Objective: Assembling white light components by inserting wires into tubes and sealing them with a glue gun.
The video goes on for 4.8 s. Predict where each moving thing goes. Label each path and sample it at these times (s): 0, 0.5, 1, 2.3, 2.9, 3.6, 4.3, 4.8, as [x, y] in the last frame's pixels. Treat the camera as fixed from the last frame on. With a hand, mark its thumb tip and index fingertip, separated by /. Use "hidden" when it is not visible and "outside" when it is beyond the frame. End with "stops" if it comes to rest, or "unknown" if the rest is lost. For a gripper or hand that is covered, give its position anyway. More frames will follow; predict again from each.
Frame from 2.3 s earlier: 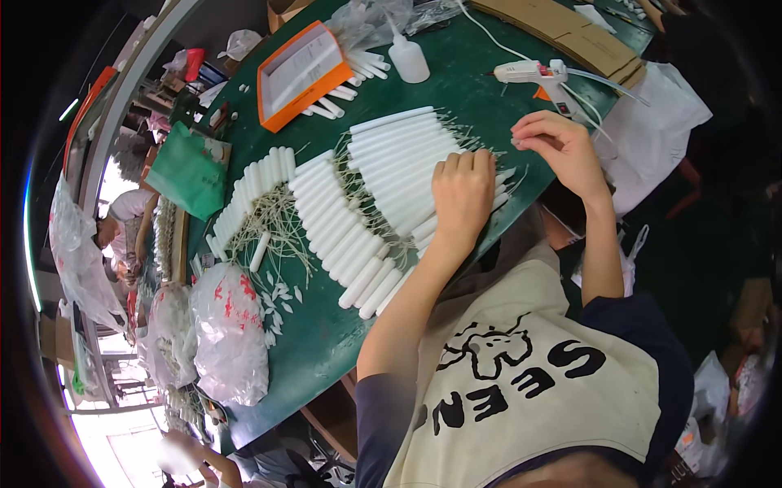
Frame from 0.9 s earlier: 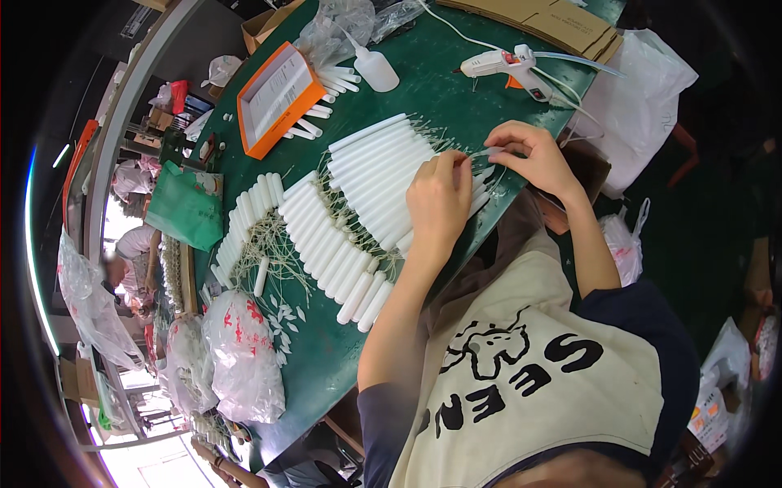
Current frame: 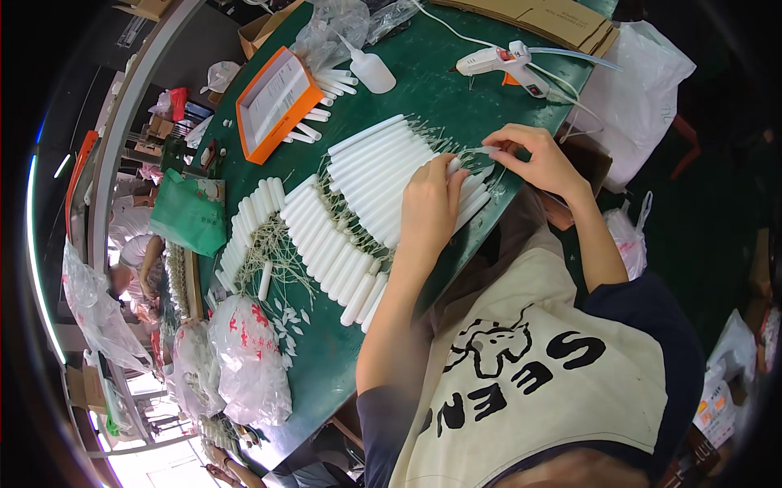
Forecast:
white candle tube with wire: [453, 166] [467, 165] [477, 170] [476, 174] [471, 174] [467, 175] stops
small translucent flame-shaped tip: [489, 150] [489, 154] [489, 163] [489, 166] [481, 166] [474, 170] [477, 162] [476, 160]
left hand: [461, 170]/[453, 159] [473, 173]/[466, 157] [477, 178]/[476, 164] [480, 182]/[476, 174] [471, 182]/[470, 170] [470, 182]/[466, 173] [460, 184]/[458, 166] [467, 189]/[461, 165]
right hand: [494, 157]/[491, 144] [495, 156]/[490, 147] [495, 164]/[488, 156] [492, 170]/[498, 162] [485, 169]/[488, 160] [476, 169]/[481, 165] [491, 178]/[492, 164] [489, 173]/[489, 159]

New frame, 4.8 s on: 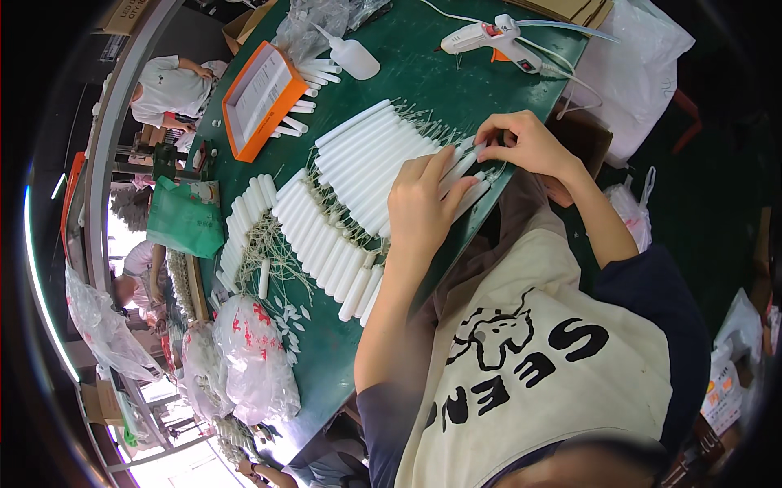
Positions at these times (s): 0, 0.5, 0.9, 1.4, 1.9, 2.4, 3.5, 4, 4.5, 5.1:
white hot glue gun: [484, 37] [484, 37] [484, 37] [484, 37] [484, 37] [486, 36] [513, 74] [514, 77] [514, 80] [517, 84]
left hand: [459, 174]/[451, 149] [455, 177]/[446, 148] [452, 179]/[444, 150] [452, 186]/[447, 162] [451, 150]/[446, 144] [449, 146]/[443, 144] [445, 153]/[439, 146] [448, 145]/[442, 142] [448, 147]/[442, 145] [439, 133]/[431, 126]
right hand: [482, 156]/[480, 141] [488, 187]/[494, 140] [474, 187]/[483, 140] [473, 187]/[476, 137] [499, 130]/[517, 111] [494, 55]/[509, 35] [516, 91]/[518, 75] [520, 96]/[524, 78] [519, 98]/[524, 78] [518, 102]/[525, 84]

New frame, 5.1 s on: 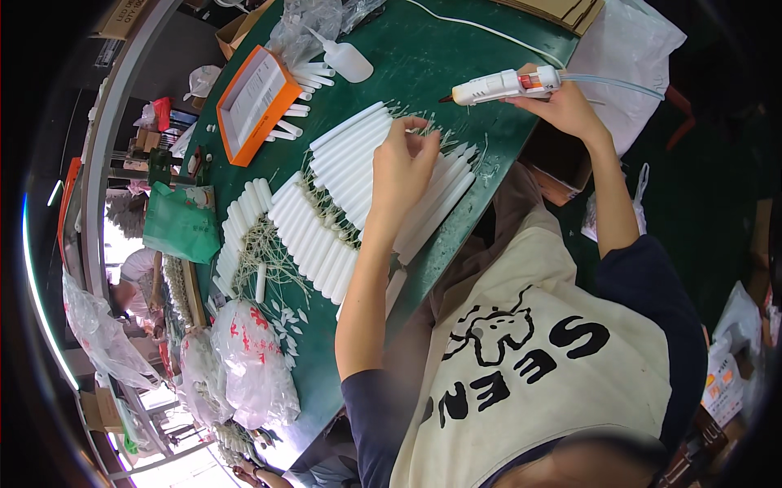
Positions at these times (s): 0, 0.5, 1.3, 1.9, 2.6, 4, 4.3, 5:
white hot glue gun: [508, 84] [515, 91] [513, 99] [508, 102] [507, 104] [510, 106] [509, 101] [508, 92]
left hand: [432, 135]/[424, 127] [432, 146]/[429, 144] [430, 142]/[432, 144] stops
right hand: [510, 101]/[517, 84] [511, 106]/[518, 79] [514, 116]/[525, 90] stops

